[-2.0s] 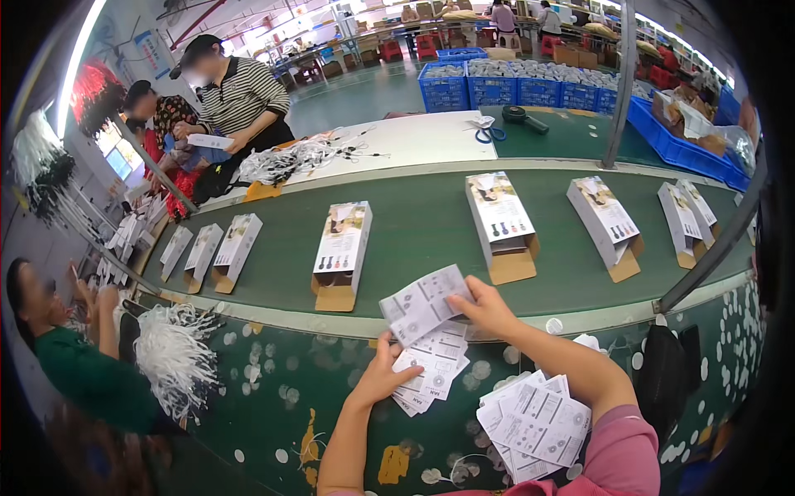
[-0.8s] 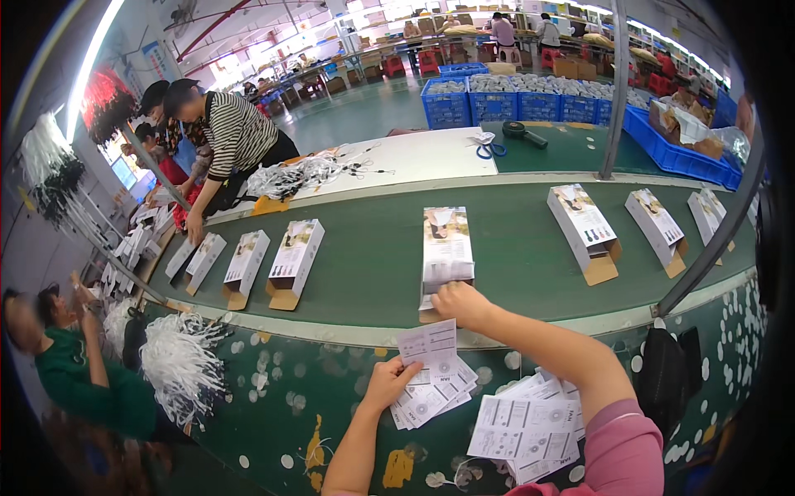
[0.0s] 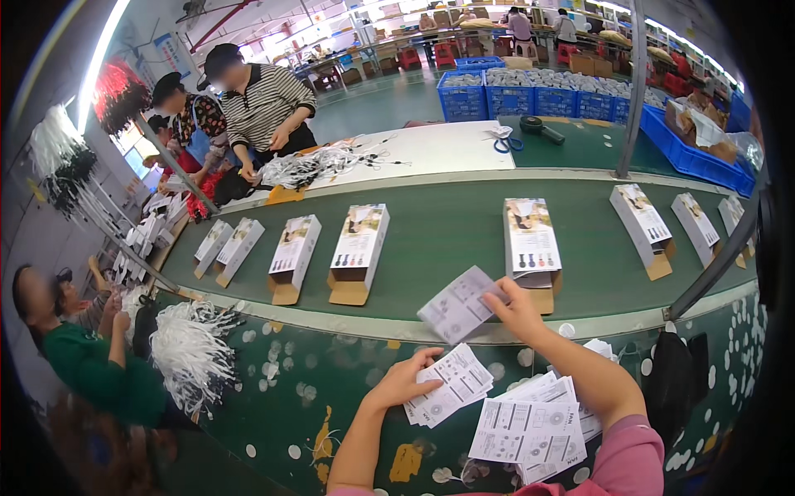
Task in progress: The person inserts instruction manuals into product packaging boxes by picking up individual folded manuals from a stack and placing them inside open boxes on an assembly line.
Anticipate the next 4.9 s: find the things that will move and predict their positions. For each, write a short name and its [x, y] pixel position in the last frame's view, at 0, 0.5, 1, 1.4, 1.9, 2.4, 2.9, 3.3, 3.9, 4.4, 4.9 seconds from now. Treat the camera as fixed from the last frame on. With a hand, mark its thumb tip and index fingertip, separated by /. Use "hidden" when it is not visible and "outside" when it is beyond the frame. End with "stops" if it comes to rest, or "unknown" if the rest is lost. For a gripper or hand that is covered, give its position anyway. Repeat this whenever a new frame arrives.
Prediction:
fanned stack of white manuals: [447, 384] [407, 379] [369, 372] [341, 369] [308, 364] [283, 360] [260, 353] [250, 348] [229, 341] [216, 333] [203, 325]
folded white instruction manual: [461, 305] [425, 290] [424, 255] [366, 282] hidden hidden hidden hidden hidden hidden hidden
folded white instruction manual: hidden [412, 346] [371, 338] [345, 336] [295, 313] [309, 280] hidden hidden hidden hidden hidden
folded white instruction manual: hidden hidden hidden hidden hidden [285, 331] [256, 306] [246, 291] [221, 245] hidden hidden
folded white instruction manual: hidden hidden hidden hidden hidden hidden hidden [253, 324] [231, 318] [217, 311] [186, 242]
left hand: [441, 382]/[438, 352] [392, 358]/[389, 358] [351, 351]/[355, 346] [322, 344]/[327, 340] [299, 346]/[300, 343] [274, 337]/[277, 338] [254, 338]/[257, 332] [242, 331]/[244, 331] [223, 323]/[225, 322] [210, 316]/[213, 316] [200, 319]/[204, 306]
right hand: [486, 298]/[491, 295] [449, 289]/[456, 288] [445, 263]/[445, 267] [370, 298]/[372, 294] [301, 296]/[313, 292] [304, 290]/[312, 285] [267, 301]/[275, 301] [259, 289]/[267, 290] [225, 270]/[221, 265] [213, 288]/[226, 281] [194, 250]/[194, 245]

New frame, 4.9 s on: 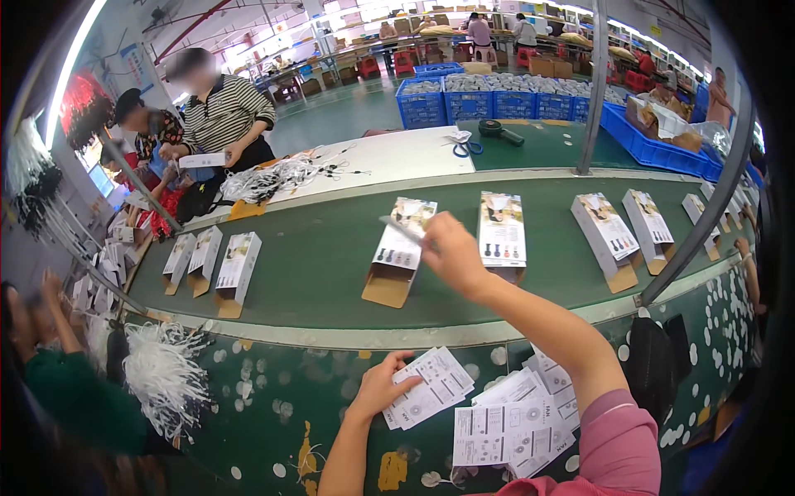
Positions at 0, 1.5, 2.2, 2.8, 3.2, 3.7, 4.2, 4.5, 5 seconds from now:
fanned stack of white manuals: [429, 387] [317, 369] [280, 374] [253, 372] [235, 368] [217, 363] [204, 351] [195, 350] [183, 346]
folded white instruction manual: [407, 232] [395, 279] hidden hidden hidden hidden hidden hidden hidden
folded white instruction manual: hidden [316, 298] [294, 288] [240, 283] [242, 291] hidden hidden hidden hidden
folded white instruction manual: hidden hidden [285, 348] [254, 339] [228, 333] [193, 258] [202, 278] stops
folded white instruction manual: hidden hidden hidden hidden hidden [191, 334] [178, 322] [169, 321] [165, 269]
left hand: [420, 380]/[407, 355] [299, 363]/[300, 348] [266, 360]/[269, 354] [241, 352]/[242, 353] [223, 347]/[228, 346] [210, 351]/[213, 345] [193, 335]/[197, 336] [185, 334]/[189, 333] [178, 343]/[183, 331]
right hand: [424, 247]/[431, 237] [338, 296]/[347, 298] [310, 285]/[316, 289] [252, 309]/[251, 305] [226, 302]/[240, 313] [209, 268]/[205, 266] [201, 296]/[218, 300] [188, 325]/[200, 326] [183, 287]/[183, 283]

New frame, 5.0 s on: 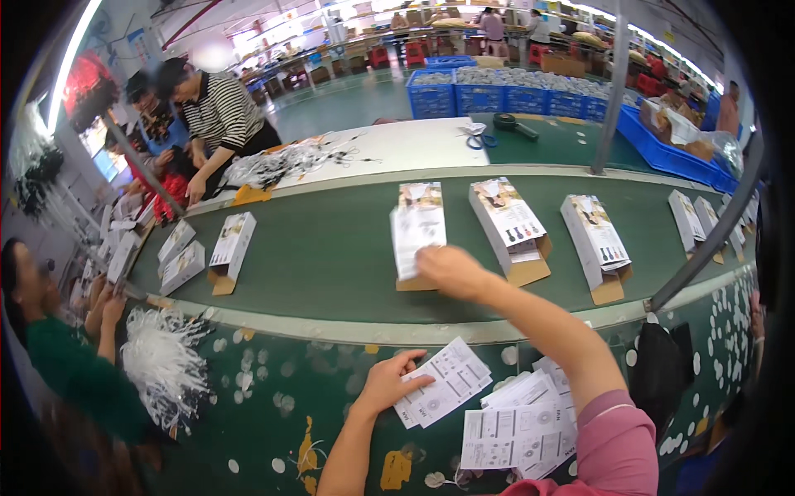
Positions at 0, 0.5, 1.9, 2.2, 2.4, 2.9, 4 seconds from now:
fanned stack of white manuals: [442, 383] [363, 362] [266, 331] [268, 321] [265, 318] [256, 321] [201, 319]
folded white instruction manual: [417, 239] [404, 223] [404, 223] [404, 223] [404, 223] [404, 223] hidden
folded white instruction manual: hidden [368, 327] [281, 250] [299, 247] [293, 247] [286, 215] hidden
folded white instruction manual: hidden hidden hidden hidden hidden [246, 291] [179, 246]
left hand: [430, 380]/[421, 356] [349, 338]/[342, 336] [252, 318]/[254, 314] [253, 310]/[252, 305] [251, 307]/[252, 303] [243, 303]/[247, 302] [197, 309]/[200, 303]
right hand: [427, 276]/[425, 268] [366, 282]/[379, 264] [295, 245]/[309, 244] [315, 244]/[326, 239] [308, 242]/[315, 243] [286, 217]/[293, 218] [195, 265]/[193, 260]

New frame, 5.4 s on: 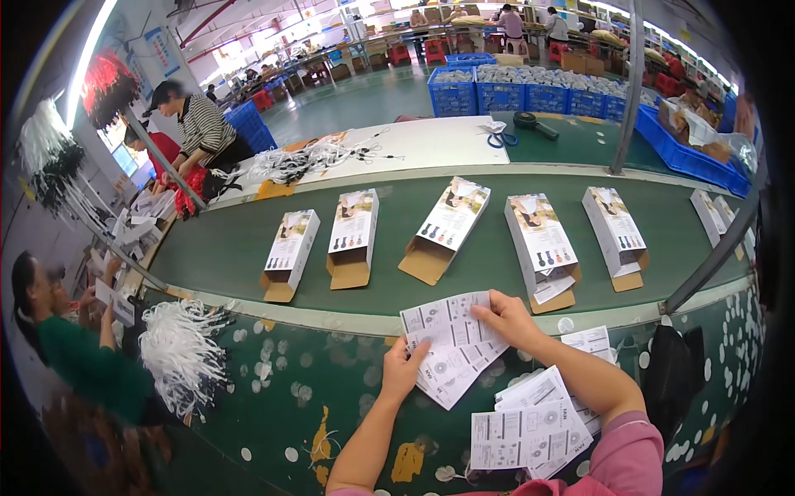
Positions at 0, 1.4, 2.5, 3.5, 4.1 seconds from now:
fanned stack of white manuals: [457, 366] [343, 367] [280, 347] [236, 338] [221, 321]
folded white instruction manual: hidden hidden [263, 260] [261, 279] [261, 279]
folded white instruction manual: hidden hidden hidden [236, 312] [225, 273]
left hand: [428, 344]/[425, 336] [324, 343]/[320, 336] [270, 340]/[269, 323] [228, 321]/[231, 318] [214, 317]/[216, 312]
right hand: [478, 305]/[479, 311] [365, 310]/[381, 308] [280, 287]/[278, 283] [240, 312]/[248, 309] [232, 278]/[238, 279]

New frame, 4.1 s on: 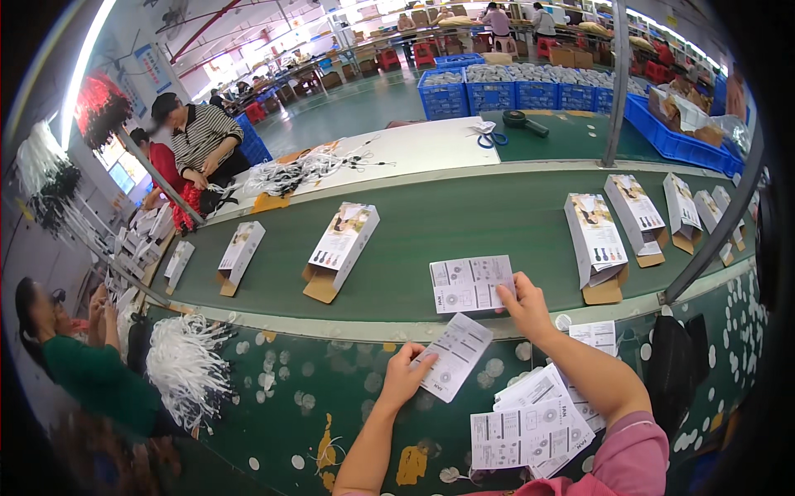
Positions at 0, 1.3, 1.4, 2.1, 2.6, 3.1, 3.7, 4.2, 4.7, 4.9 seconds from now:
fanned stack of white manuals: [450, 362] [384, 364] [385, 364] [381, 366] [377, 361] [378, 365] [373, 364] stops
folded white instruction manual: [472, 284] [380, 235] [376, 242] hidden hidden hidden hidden hidden hidden hidden
folded white instruction manual: [461, 342] [385, 332] [386, 332] [381, 332] [380, 317] [381, 298] [376, 259] hidden hidden hidden
folded white instruction manual: hidden hidden hidden hidden hidden hidden [389, 333] [383, 330] [382, 313] [388, 302]
left hand: [435, 360]/[428, 350] [360, 349]/[361, 346] [361, 348]/[362, 345] [364, 344]/[366, 344] [363, 351]/[363, 341] [356, 351]/[357, 345] [350, 348]/[350, 345] [351, 346]/[352, 344] [359, 359]/[355, 337] [360, 359]/[355, 337]
right hand: [501, 289]/[504, 289] [393, 270]/[396, 265] [385, 273]/[386, 267] [390, 313]/[395, 311] [400, 310]/[408, 311] [405, 291]/[412, 297] [383, 290]/[387, 285] [380, 291]/[387, 300] [400, 303]/[413, 302] [406, 298]/[417, 294]

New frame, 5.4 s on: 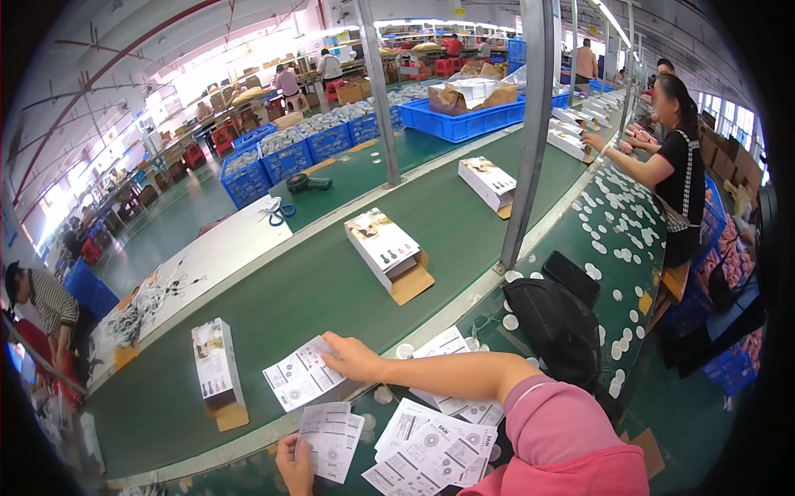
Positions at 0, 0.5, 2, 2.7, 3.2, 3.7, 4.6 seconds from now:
fanned stack of white manuals: [329, 441] [337, 433] [329, 449] [325, 442] [321, 439] [321, 426] [313, 429]
folded white instruction manual: [304, 373] [327, 332] [339, 316] [339, 316] [339, 316] hidden hidden
folded white instruction manual: hidden hidden [309, 429] [290, 389] [301, 406] [299, 411] [291, 351]
left hand: [302, 440]/[300, 435] [323, 439]/[308, 428] [299, 439]/[296, 438] [304, 440]/[294, 431] [293, 439]/[288, 427] [300, 441]/[276, 423] [286, 436]/[287, 432]
right hand: [324, 357]/[325, 344] [344, 318]/[347, 316] [313, 417]/[321, 405] [304, 374]/[311, 371] [311, 399]/[314, 402] [312, 387]/[320, 389] [313, 345]/[311, 349]

